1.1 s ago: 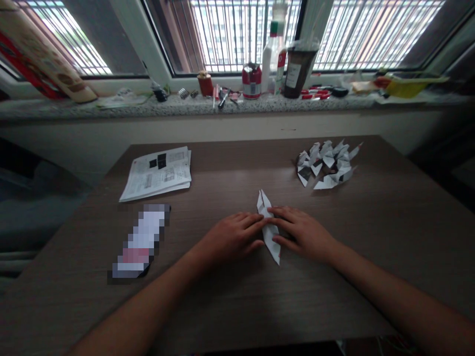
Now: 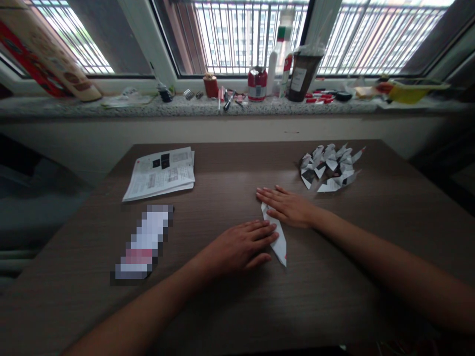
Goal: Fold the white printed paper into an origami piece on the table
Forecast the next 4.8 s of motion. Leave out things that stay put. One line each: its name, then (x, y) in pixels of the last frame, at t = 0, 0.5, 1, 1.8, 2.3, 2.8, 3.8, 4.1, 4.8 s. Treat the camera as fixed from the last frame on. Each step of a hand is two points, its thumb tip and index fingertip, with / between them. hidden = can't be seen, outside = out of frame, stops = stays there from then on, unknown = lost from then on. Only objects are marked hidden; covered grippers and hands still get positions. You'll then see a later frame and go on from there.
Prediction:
folded white printed origami paper: (274, 228) (272, 220) (273, 220) (273, 219) (271, 224) (270, 225) stops
left hand: (270, 259)/(281, 236) (269, 271)/(285, 249) (270, 275)/(285, 250) (270, 271)/(286, 248) (261, 232)/(270, 215) (260, 230)/(269, 218) (261, 223)/(264, 222) (261, 221)/(263, 220) (260, 217)/(260, 217)
right hand: (268, 213)/(256, 195) (268, 203)/(258, 186) (265, 214)/(253, 195) (286, 220)/(272, 213) (285, 224)/(271, 217) (281, 228)/(271, 223) (277, 224)/(272, 222) (276, 220)/(273, 221) (274, 219)/(275, 218)

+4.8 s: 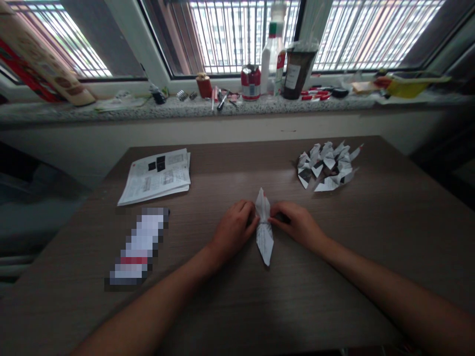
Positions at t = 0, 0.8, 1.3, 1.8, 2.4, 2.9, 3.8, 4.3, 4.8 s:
folded white printed origami paper: (264, 227) (261, 226) (259, 211) stops
left hand: (257, 219)/(256, 218) (262, 224)/(259, 215) (255, 223)/(255, 212) (254, 228)/(261, 214) (256, 224)/(261, 218) (257, 223)/(262, 217) (253, 240)/(262, 220) stops
right hand: (271, 220)/(272, 219) (271, 224)/(268, 221) (272, 228)/(261, 213) (272, 229)/(261, 210) (273, 219)/(263, 215) (273, 221)/(261, 208) (265, 237)/(257, 206) (265, 240)/(256, 209) (270, 226)/(265, 197)

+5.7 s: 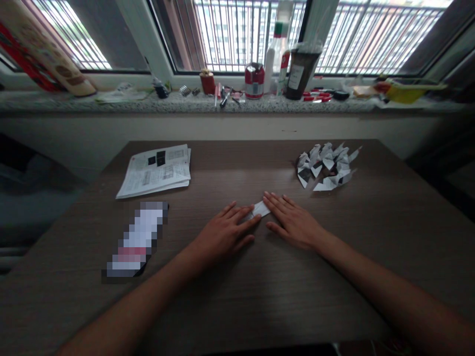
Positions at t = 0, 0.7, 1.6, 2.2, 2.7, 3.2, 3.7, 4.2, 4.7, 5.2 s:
folded white printed origami paper: (258, 211) (259, 215) (262, 218) (264, 218) (257, 221) (259, 225) (260, 226) (260, 226) (259, 208) (261, 207)
left hand: (253, 238)/(261, 217) (250, 229)/(257, 218) (249, 219)/(250, 219) (249, 226)/(258, 222) (253, 228)/(261, 219) (249, 226)/(259, 217) (249, 227)/(259, 218) (253, 225)/(257, 221) (254, 222)/(258, 218) (253, 219)/(253, 218)
right hand: (267, 226)/(262, 199) (272, 222)/(264, 214) (275, 217)/(268, 212) (273, 214)/(267, 211) (271, 223)/(264, 208) (273, 226)/(261, 221) (270, 228)/(262, 224) (270, 227)/(261, 223) (268, 222)/(264, 221) (268, 219)/(272, 217)

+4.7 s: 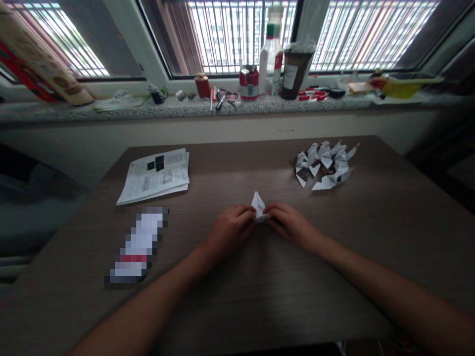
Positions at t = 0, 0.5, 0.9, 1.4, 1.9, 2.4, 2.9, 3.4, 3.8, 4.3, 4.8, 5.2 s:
folded white printed origami paper: (258, 210) (260, 208) (258, 209) (256, 211) (261, 218) (264, 217) (266, 214) (264, 216) (263, 217) (265, 214) (266, 215) (262, 219)
left hand: (254, 223)/(257, 220) (252, 221)/(253, 219) (255, 219)/(256, 212) (259, 229)/(257, 214) (251, 231)/(262, 217) (252, 233)/(259, 224) (256, 247)/(265, 224) (256, 248)/(265, 224) (257, 248)/(263, 224) (257, 247)/(264, 225) (255, 239)/(264, 225) (254, 231)/(258, 221)
right hand: (268, 223)/(264, 222) (268, 220)/(271, 218) (267, 220)/(263, 215) (266, 228)/(258, 223) (271, 214)/(268, 211) (272, 212)/(271, 211) (277, 208)/(275, 209) (262, 238)/(254, 209) (262, 240)/(256, 210) (271, 228)/(268, 198) (273, 225)/(265, 204) (273, 227)/(263, 221)

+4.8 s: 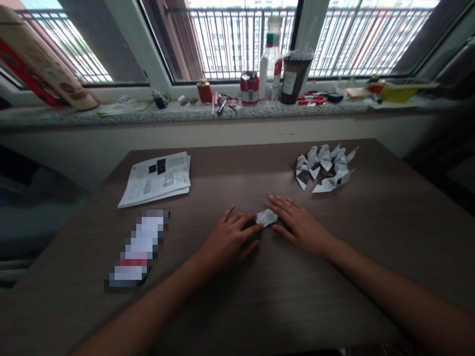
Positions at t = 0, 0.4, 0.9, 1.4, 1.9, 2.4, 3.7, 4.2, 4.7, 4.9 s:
left hand: (256, 242)/(265, 228) (255, 234)/(259, 224) (255, 228)/(257, 226) (254, 222)/(259, 220) (256, 221)/(255, 225) (256, 229)/(261, 223) (254, 223)/(257, 223) (255, 239)/(262, 226) (263, 253)/(269, 227) (263, 253)/(269, 227)
right hand: (274, 228)/(266, 206) (274, 229)/(263, 223) (272, 228)/(265, 224) (270, 221)/(266, 217) (269, 223)/(268, 221) (269, 221)/(270, 222) (272, 222)/(267, 221) (275, 230)/(264, 219) (272, 244)/(260, 216) (272, 241)/(260, 216)

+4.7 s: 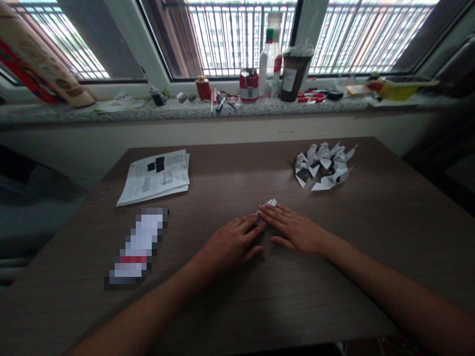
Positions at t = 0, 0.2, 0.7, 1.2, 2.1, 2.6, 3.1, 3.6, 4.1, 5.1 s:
folded white printed origami paper: (266, 212) (266, 211) (265, 213) (263, 213) (264, 214) (263, 215) (263, 216) (263, 217) (263, 224) (263, 227)
left hand: (262, 250)/(269, 224) (262, 250)/(268, 225) (261, 249)/(268, 226) (265, 248)/(271, 223) (259, 224)/(260, 209) (258, 224)/(260, 216) (258, 225)/(261, 219) (256, 232)/(259, 226) (256, 233)/(260, 228) (252, 241)/(264, 229)
right hand: (271, 242)/(259, 213) (271, 239)/(259, 214) (273, 220)/(264, 198) (275, 218)/(267, 210) (270, 221)/(265, 207) (270, 222)/(266, 207) (269, 226)/(267, 221) (270, 234)/(263, 226) (274, 233)/(261, 227) (278, 240)/(263, 229)

